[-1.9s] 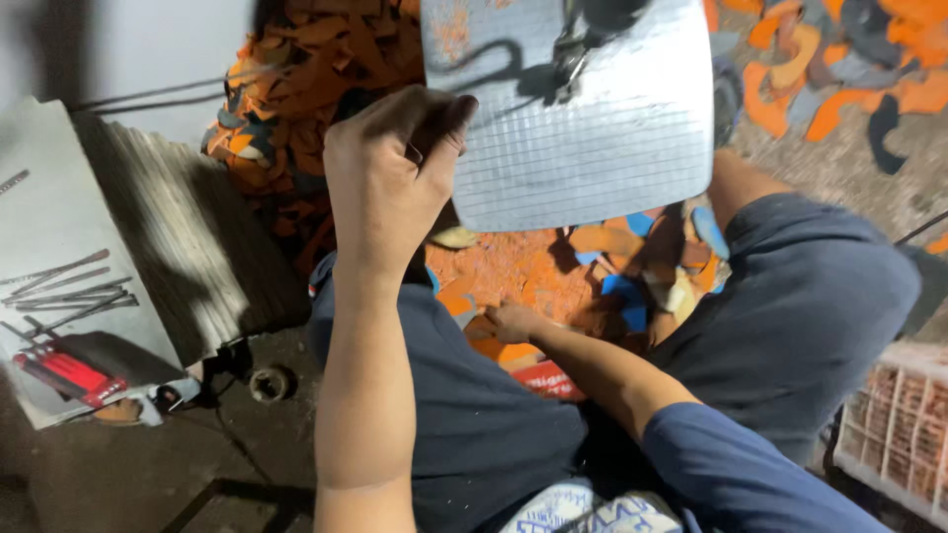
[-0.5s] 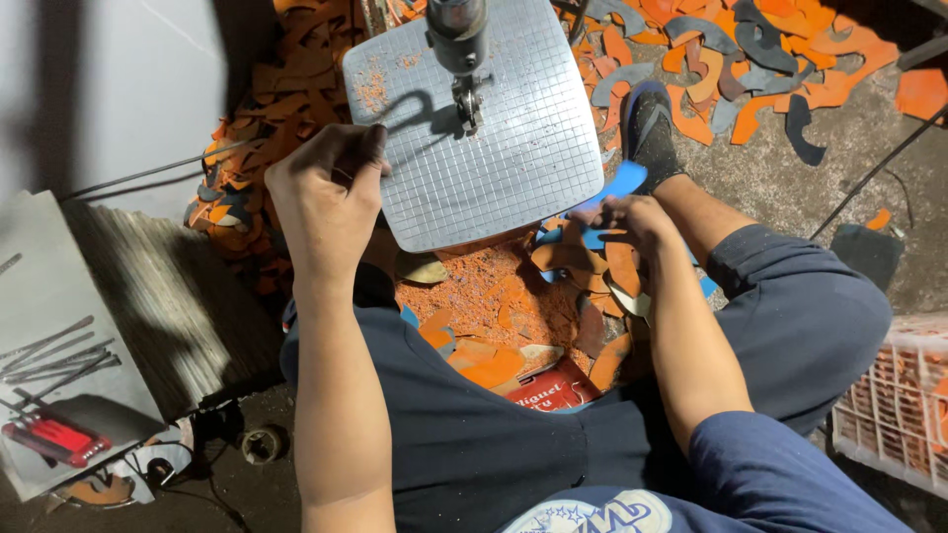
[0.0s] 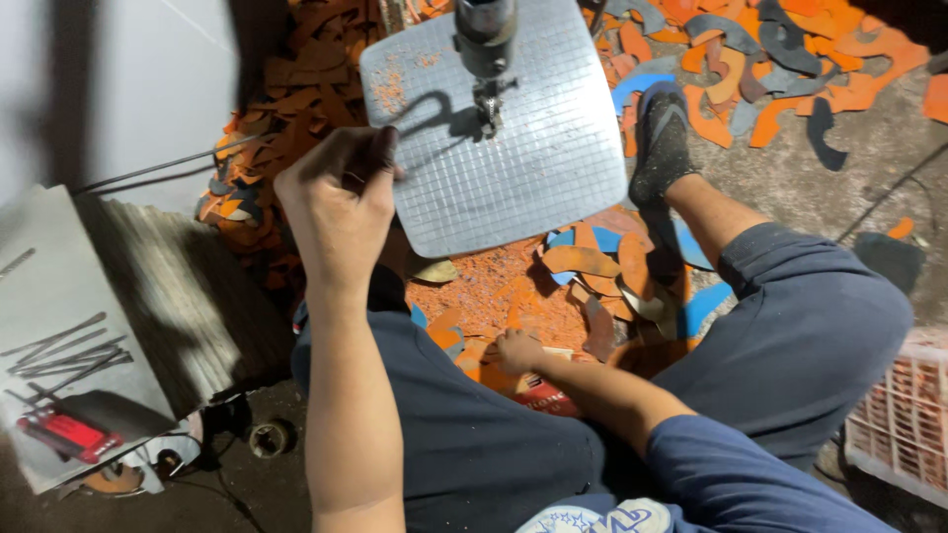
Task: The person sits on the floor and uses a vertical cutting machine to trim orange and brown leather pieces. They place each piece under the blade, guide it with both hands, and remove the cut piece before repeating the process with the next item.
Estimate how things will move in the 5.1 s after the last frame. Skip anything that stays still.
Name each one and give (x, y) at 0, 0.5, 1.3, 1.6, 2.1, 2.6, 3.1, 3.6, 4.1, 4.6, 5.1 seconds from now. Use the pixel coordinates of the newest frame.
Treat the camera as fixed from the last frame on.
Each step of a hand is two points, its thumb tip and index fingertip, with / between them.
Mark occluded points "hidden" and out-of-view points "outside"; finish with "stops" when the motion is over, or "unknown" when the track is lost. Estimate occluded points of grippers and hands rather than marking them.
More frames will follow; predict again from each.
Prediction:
wavy orange leather piece: (486, 363) (499, 362) (497, 307) (483, 284) (527, 173) (530, 151) (524, 148) (523, 145) (517, 146) stops
left hand: (389, 133)/(388, 142) (389, 141)/(384, 148) (403, 148)/(399, 154) (434, 162)/(445, 165) (465, 163)/(452, 151) (488, 188)/(472, 148) (491, 186)/(470, 147) (491, 180)/(470, 146) (491, 176)/(470, 142) (492, 170)/(468, 140) (484, 161)/(466, 133)
right hand: (490, 363)/(493, 337) (499, 361)/(496, 341) (527, 291)/(518, 289) (566, 252)/(543, 241) (577, 184)/(569, 124) (578, 162)/(565, 109) (570, 159)/(561, 100) (578, 150)/(560, 98) (570, 149)/(562, 104) (564, 147)/(565, 105) (562, 147)/(571, 108)

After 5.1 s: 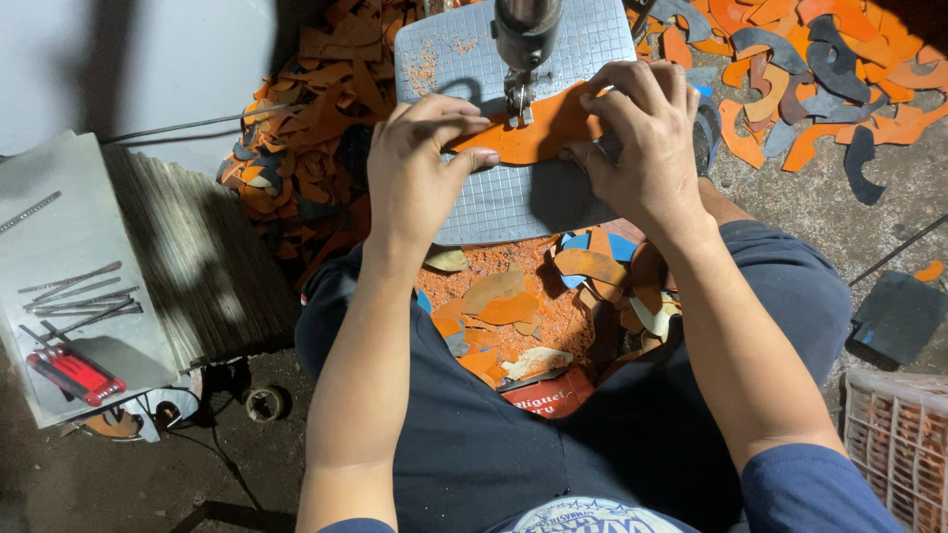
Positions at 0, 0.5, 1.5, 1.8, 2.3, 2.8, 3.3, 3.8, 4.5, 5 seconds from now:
left hand: (498, 156)/(483, 126) (486, 143)/(457, 106) (525, 158)/(461, 104) (533, 165)/(459, 94) (543, 160)/(461, 86) (533, 162)/(470, 66) (518, 158)/(473, 49) (525, 153)/(483, 105) (514, 145)/(490, 91) (507, 138)/(491, 83)
right hand: (576, 151)/(589, 113) (557, 153)/(592, 121) (558, 159)/(577, 130) (580, 168)/(586, 139) (568, 175)/(586, 122) (554, 176)/(581, 132) (545, 182)/(570, 142) (553, 192)/(563, 133) (560, 185)/(560, 142) (551, 182)/(554, 145)

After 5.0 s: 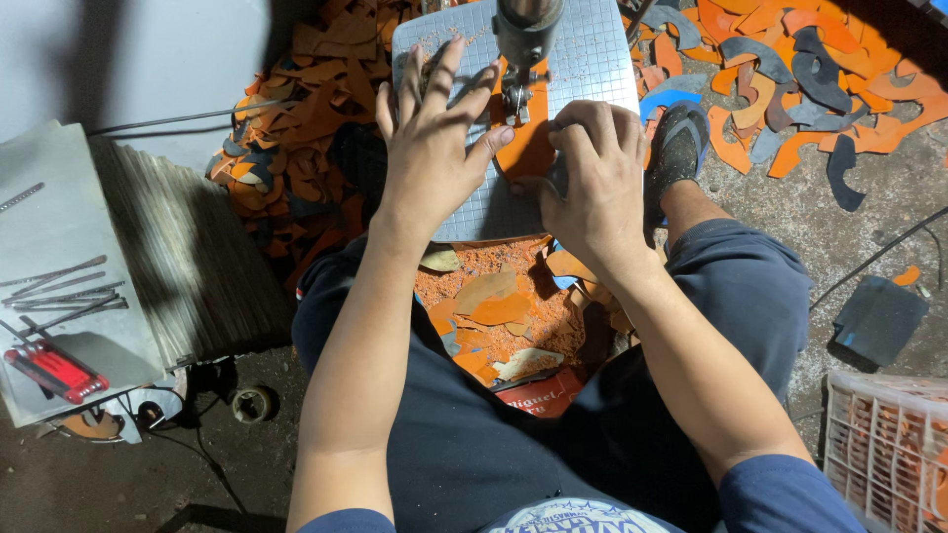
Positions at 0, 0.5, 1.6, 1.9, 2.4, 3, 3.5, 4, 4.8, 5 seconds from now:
wavy orange leather piece: (524, 118) (526, 114) (532, 104) (530, 101) (531, 94) (535, 87) (537, 80) (539, 74) stops
left hand: (509, 136)/(494, 82) (512, 161)/(486, 105) (528, 176)/(488, 115) (524, 168)/(489, 114) (518, 165)/(489, 111) (513, 157)/(492, 108) (510, 146)/(482, 111) (507, 139)/(479, 106) (503, 129)/(472, 104) (504, 125)/(469, 96)
right hand: (552, 180)/(556, 143) (520, 174)/(550, 142) (593, 133)/(564, 71) (581, 133)/(553, 81) (579, 133)/(552, 81) (564, 137)/(553, 75) (566, 132)/(555, 70) stops

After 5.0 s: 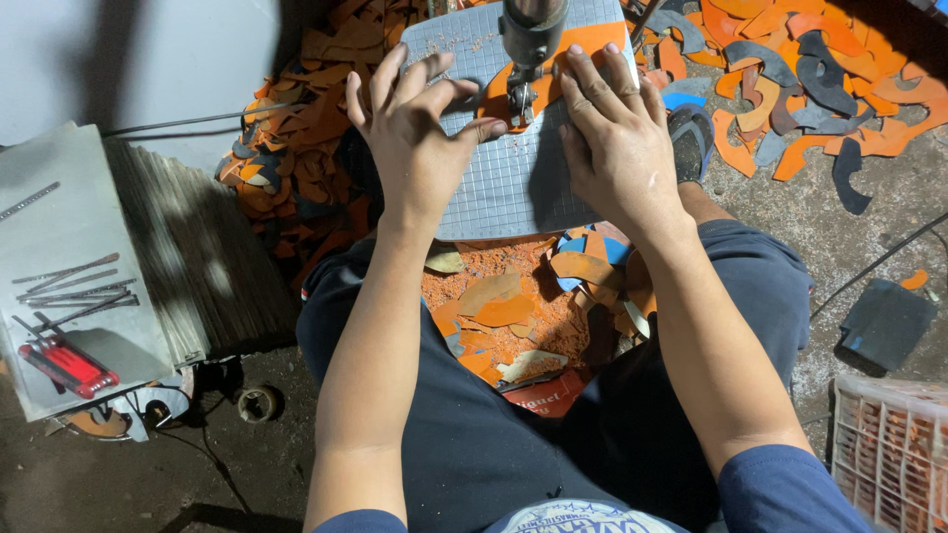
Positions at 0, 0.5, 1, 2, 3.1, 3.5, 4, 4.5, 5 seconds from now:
wavy orange leather piece: (548, 73) (552, 69) (557, 68) (569, 133) hidden hidden hidden hidden hidden
wavy orange leather piece: (504, 311) (504, 311) (504, 311) (504, 311) (504, 311) (484, 310) (482, 308) (502, 217) (529, 156)
left hand: (508, 127)/(473, 99) (503, 114)/(463, 81) (502, 109)/(454, 66) (571, 235)/(577, 176) (486, 163)/(472, 159) (495, 170)/(475, 170) (476, 160)/(463, 161) (468, 150)/(477, 153) (486, 205)/(471, 144)
right hand: (570, 129)/(564, 73) (569, 130)/(565, 76) (570, 132)/(571, 78) (604, 200)/(596, 139) (673, 200)/(693, 199) (503, 304)/(513, 289) (520, 308)/(526, 301) (591, 190)/(583, 199) (578, 196)/(592, 128)

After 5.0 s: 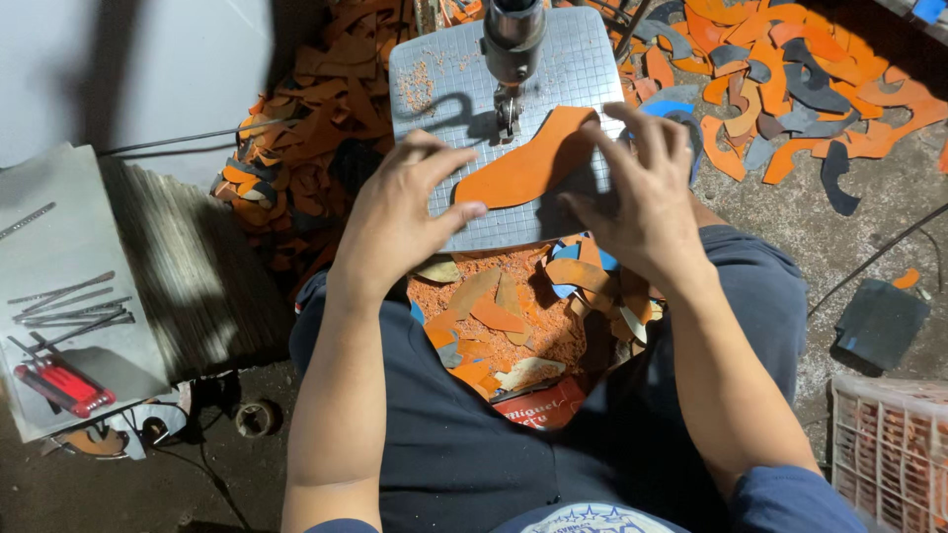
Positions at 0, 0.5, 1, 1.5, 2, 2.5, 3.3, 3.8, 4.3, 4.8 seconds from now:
wavy orange leather piece: (527, 166) (526, 157) (522, 155) (516, 153) stops
left hand: (484, 213)/(469, 153) (490, 199)/(485, 148) (490, 194)/(482, 143) (489, 189)/(482, 139) (490, 187)/(481, 138) (485, 177)/(476, 135) (474, 159)/(453, 123) (475, 135)/(447, 119) (524, 180)/(453, 120) (527, 176)/(456, 98)
right hand: (574, 203)/(587, 137) (582, 180)/(589, 134) (582, 175)/(586, 130) (585, 170)/(585, 129) (587, 168)/(583, 129) (571, 163)/(584, 132) (554, 164)/(581, 141) (551, 172)/(578, 146) (579, 175)/(588, 121) (570, 174)/(583, 124)

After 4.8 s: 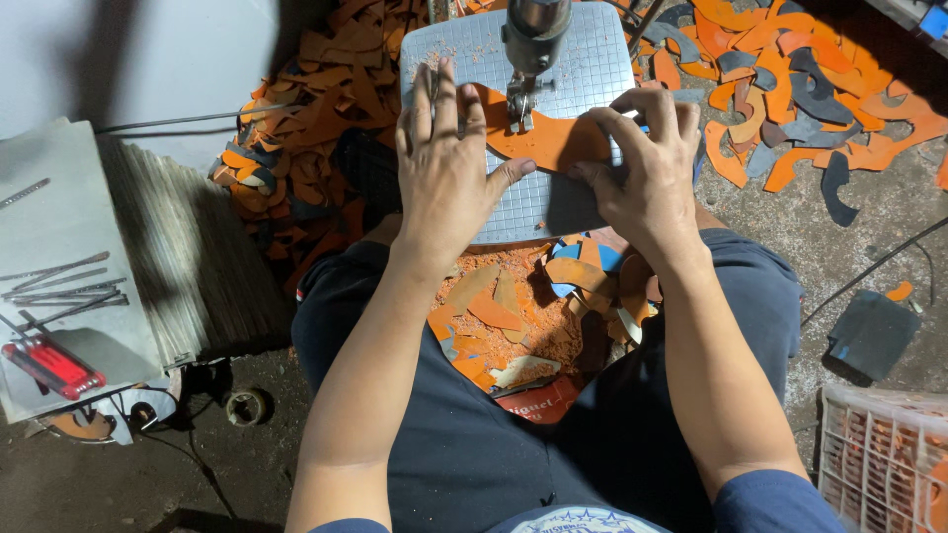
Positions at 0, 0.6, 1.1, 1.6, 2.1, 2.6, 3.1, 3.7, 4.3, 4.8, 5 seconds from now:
wavy orange leather piece: (530, 139) (530, 137) (529, 133) (528, 131) (529, 127) (530, 128) (530, 126) (531, 122) (531, 117) stops
left hand: (534, 169)/(466, 87) (546, 183)/(476, 65) (534, 176)/(495, 58) (537, 163)/(483, 84) (524, 160)/(493, 72) (518, 153)/(495, 71) (514, 148)/(489, 96) (511, 147)/(492, 102) (511, 148)/(496, 103) (510, 149)/(498, 104) (533, 165)/(494, 108)
right hand: (578, 169)/(594, 119) (579, 175)/(593, 122) (579, 184)/(592, 140) (553, 176)/(582, 141) (572, 190)/(584, 148) (561, 191)/(581, 156) (558, 194)/(569, 156) (548, 187)/(560, 150) (544, 182)/(553, 157) (525, 173)/(547, 150) (535, 182)/(561, 147)

